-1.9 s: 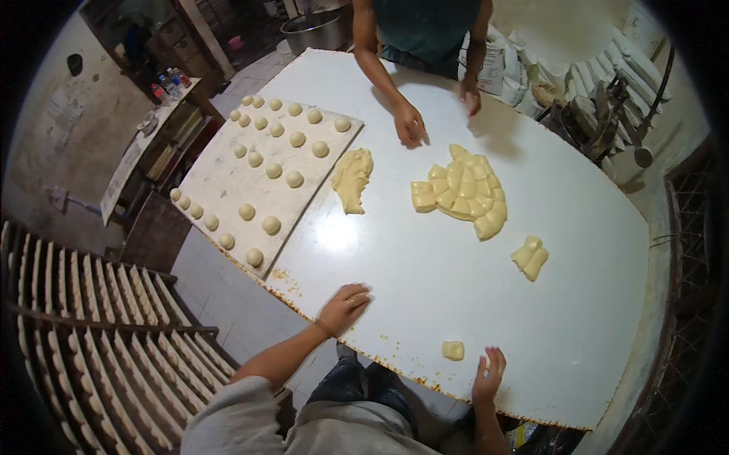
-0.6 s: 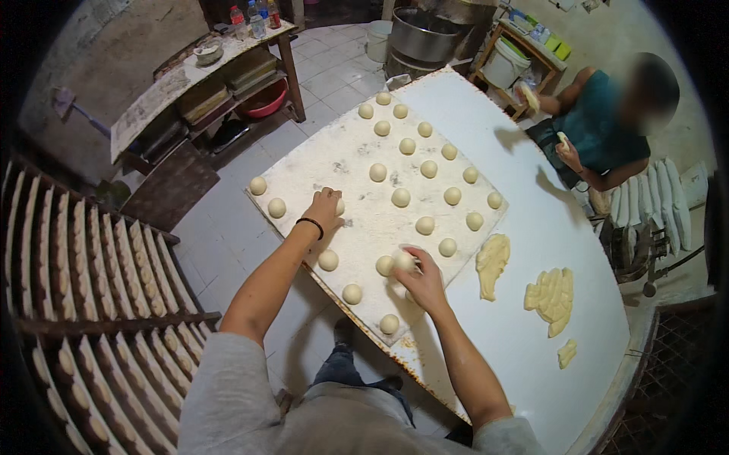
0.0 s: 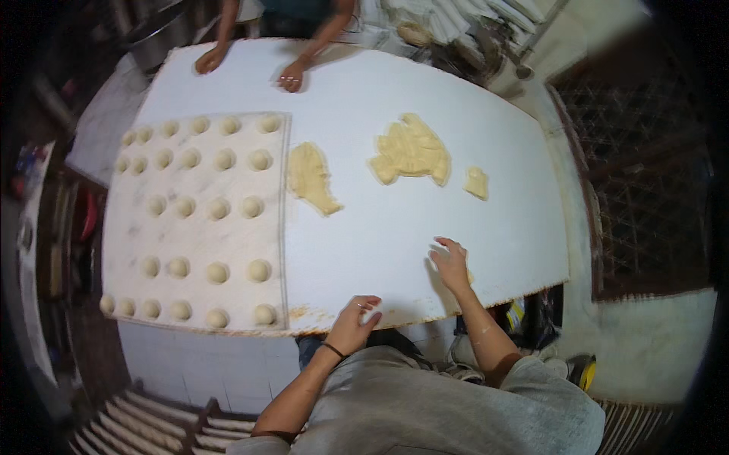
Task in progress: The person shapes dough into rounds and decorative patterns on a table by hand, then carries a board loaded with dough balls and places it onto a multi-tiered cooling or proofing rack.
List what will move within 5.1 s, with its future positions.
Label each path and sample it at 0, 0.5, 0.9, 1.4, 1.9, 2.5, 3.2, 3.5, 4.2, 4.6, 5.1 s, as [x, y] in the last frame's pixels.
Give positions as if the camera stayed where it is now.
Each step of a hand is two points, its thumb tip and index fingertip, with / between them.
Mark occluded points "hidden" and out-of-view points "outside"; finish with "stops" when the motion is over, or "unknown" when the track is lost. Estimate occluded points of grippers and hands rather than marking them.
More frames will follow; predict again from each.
small dough piece: hidden [452, 274] [402, 189] stops
cluster of dough pieces: [476, 182] [462, 188] [467, 201] [439, 257] [474, 232] stops
round dough ball: hidden hidden hidden hidden [392, 293] hidden hidden hidden hidden hidden [351, 293]
round dough ball: hidden hidden hidden hidden [427, 278] hidden hidden hidden hidden hidden [450, 272]
left hand: [372, 313]/[370, 300] [449, 275]/[449, 263] [462, 208]/[447, 205] [441, 252]/[431, 245] [407, 293]/[398, 281] [389, 280]/[390, 268] [393, 274]/[391, 265] [391, 271]/[389, 263] [390, 268]/[387, 262] [386, 277]/[383, 274] [351, 290]/[343, 284]
right hand: [423, 255]/[429, 240] [462, 195]/[468, 200] [458, 218]/[457, 219] [456, 247]/[448, 251] [430, 284]/[428, 271] [439, 271]/[442, 258] [440, 275]/[443, 260] [441, 273]/[443, 263] [434, 266]/[434, 256] [438, 270]/[438, 260] [449, 270]/[448, 264]

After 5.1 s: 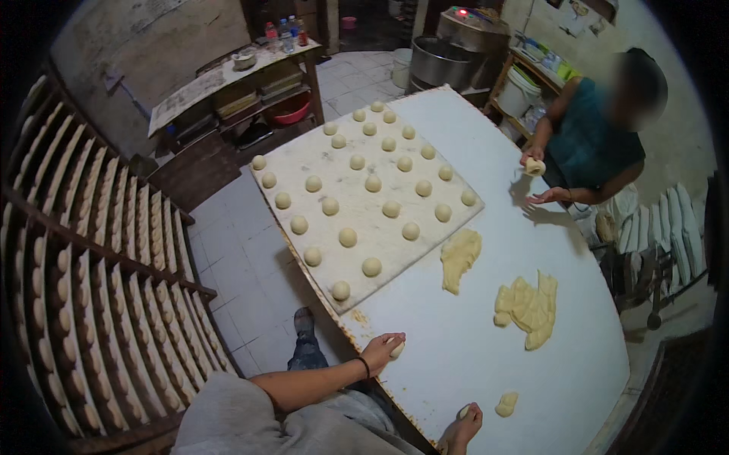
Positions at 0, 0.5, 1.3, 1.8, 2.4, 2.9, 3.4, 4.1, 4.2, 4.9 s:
floured board of dough balls: [367, 199] [367, 199] [351, 193] [351, 193] [376, 226] [345, 195] [336, 229] [373, 287] [374, 294] [355, 313]
round dough ball: [396, 348] [296, 153] [392, 377] stops
round dough ball: [465, 412] [404, 257] [466, 279] stops
left hand: [404, 343]/[402, 335] [295, 159]/[297, 149] [283, 141]/[289, 146] [278, 138]/[287, 150] [236, 209]/[264, 215] [196, 212]/[218, 223] [190, 312]/[210, 303] [295, 357]/[308, 349] [307, 367]/[317, 360] [393, 399]/[399, 394]
right hand: [467, 408]/[471, 404] [369, 240]/[383, 229] [414, 276]/[418, 282] [420, 263]/[418, 263] [507, 243]/[499, 240] [480, 181]/[475, 184] [461, 198]/[454, 210] [474, 257]/[464, 261] [471, 254]/[461, 259] [375, 222]/[373, 226]

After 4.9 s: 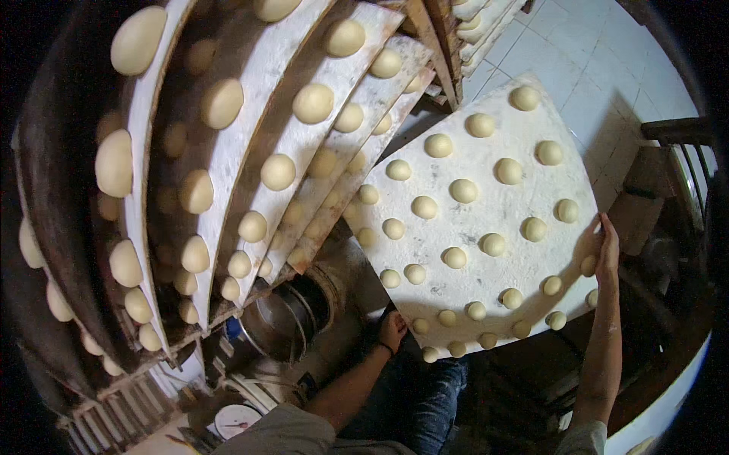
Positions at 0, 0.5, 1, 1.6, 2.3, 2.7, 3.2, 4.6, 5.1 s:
floured board of dough balls: [478, 225] [458, 230] [452, 226] [447, 243] [410, 203] [425, 207] [389, 180] hidden hidden
left hand: [390, 311]/[399, 314] [393, 326]/[398, 330] [400, 337]/[404, 332] [385, 338]/[391, 340] [323, 286]/[326, 281] [373, 334]/[374, 323] [317, 279]/[319, 276] [545, 435]/[555, 420] outside
right hand: [604, 217]/[596, 210] [576, 199]/[569, 193] [575, 189]/[566, 186] [552, 177]/[544, 176] [479, 106]/[487, 103] [502, 209]/[498, 204] [426, 150]/[430, 151] outside outside

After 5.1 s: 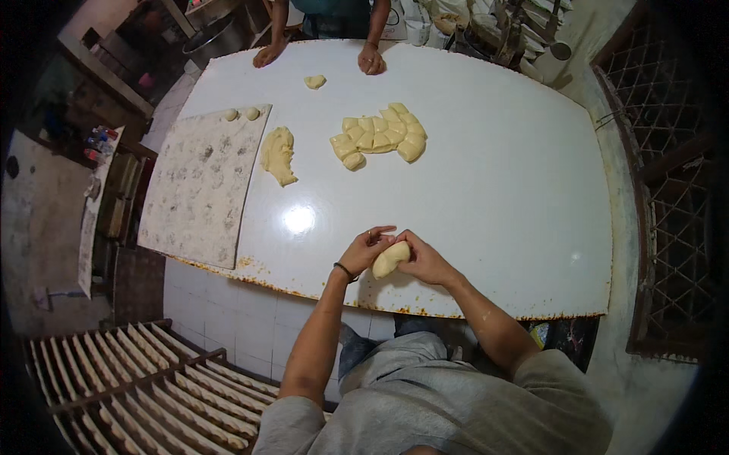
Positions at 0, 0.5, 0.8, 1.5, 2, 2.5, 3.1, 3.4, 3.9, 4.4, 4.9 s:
small dough piece: [354, 162] [354, 162] [354, 162] [354, 162] [354, 162] [354, 162] [354, 162] [354, 162] [354, 162] [354, 162] [343, 178]
round dough ball: hidden [302, 248] [315, 268] hidden hidden hidden hidden hidden [206, 251] [197, 255] [197, 255]
round dough ball: hidden [430, 274] [405, 284] [419, 278] [421, 272] [422, 267] [420, 268] [428, 272] [223, 251] stops
left hand: [389, 237]/[393, 231] [305, 245]/[300, 237] [319, 274]/[326, 267] [320, 256]/[324, 249] [355, 247]/[357, 237] [333, 254]/[334, 248] [331, 252]/[330, 249] [333, 257]/[330, 247] [211, 259]/[204, 247] [266, 268]/[263, 257] [346, 190]/[338, 182]
right hand: [394, 266]/[393, 248] [419, 271]/[431, 263] [395, 295]/[399, 278] [415, 280]/[420, 267] [394, 269]/[399, 257] [412, 267]/[416, 257] [414, 269]/[415, 260] [420, 270]/[426, 265] [225, 263]/[225, 243] [386, 230]/[398, 220] [398, 180]/[410, 174]

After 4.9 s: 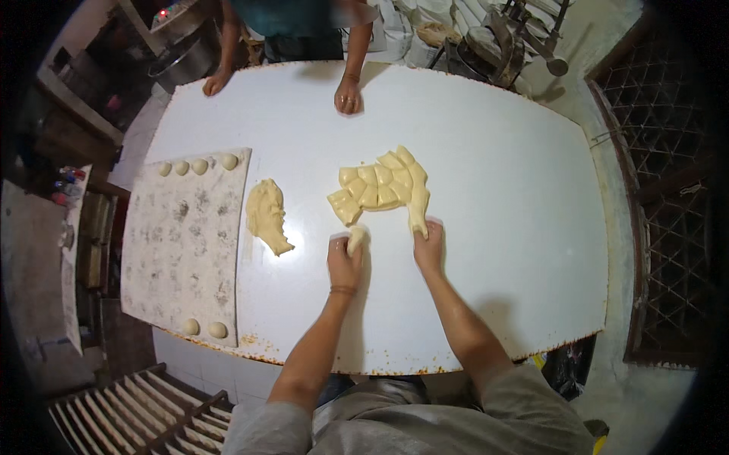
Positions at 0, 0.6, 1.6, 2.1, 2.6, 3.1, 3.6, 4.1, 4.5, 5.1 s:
small dough piece: [357, 238] [333, 331] [328, 339] [326, 338] [325, 338] [276, 335] [228, 328] [158, 326] stops
round dough ball: [419, 226] [431, 333] [431, 334] [430, 335] [429, 336] [387, 331] [334, 322] [179, 315] [175, 329] [175, 329]
left hand: [358, 248]/[348, 239] [344, 331]/[346, 321] [336, 341]/[338, 334] [355, 302]/[354, 290] [334, 338]/[334, 331] [345, 299]/[341, 289] [244, 329]/[239, 314] [168, 323]/[150, 310] [280, 389]/[280, 390] [355, 360]/[363, 360]
right hand: [414, 230]/[425, 221] [417, 341]/[415, 330] [422, 332]/[423, 321] [404, 311]/[407, 297] [420, 336]/[423, 324] [406, 315]/[407, 304] [324, 332]/[330, 311] [180, 325]/[170, 306] [368, 279]/[377, 267] [397, 211]/[407, 215]

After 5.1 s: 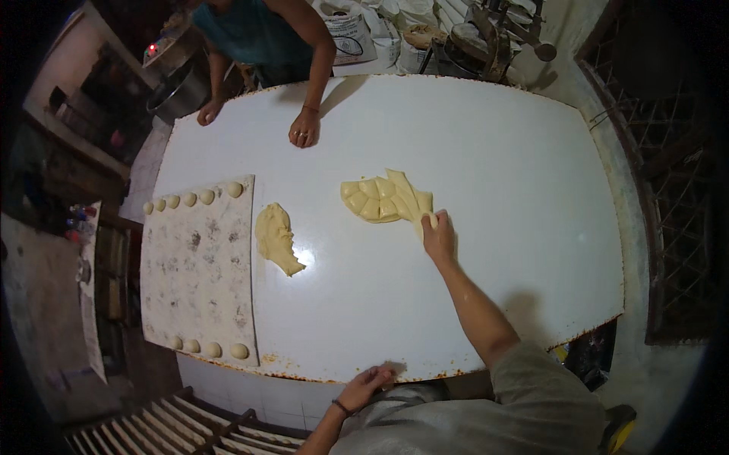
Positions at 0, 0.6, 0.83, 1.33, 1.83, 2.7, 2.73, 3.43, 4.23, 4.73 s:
small dough lump: hidden [339, 329] [343, 327] [344, 336] [333, 352] hidden hidden hidden hidden hidden
torn dough piece: [426, 223] [455, 291] [436, 280] [456, 336] [439, 340] hidden hidden hidden hidden hidden
small dough piece: hidden hidden [440, 258] [448, 306] [440, 261] stops
left hand: [385, 369]/[393, 369] [331, 326]/[329, 321] [346, 326]/[337, 312] [348, 341]/[339, 323] [342, 349]/[335, 338] [375, 325]/[375, 315] [370, 337]/[371, 328] [375, 349]/[375, 339] [355, 340]/[353, 333] [360, 334]/[358, 329]
right hand: [422, 217]/[432, 220] [464, 287]/[467, 283] [434, 278]/[450, 268] [449, 343]/[455, 310] [434, 333]/[441, 323] [426, 325]/[431, 311] [430, 337]/[435, 323] [432, 344]/[435, 330] [446, 326]/[450, 314] [442, 330]/[442, 320]

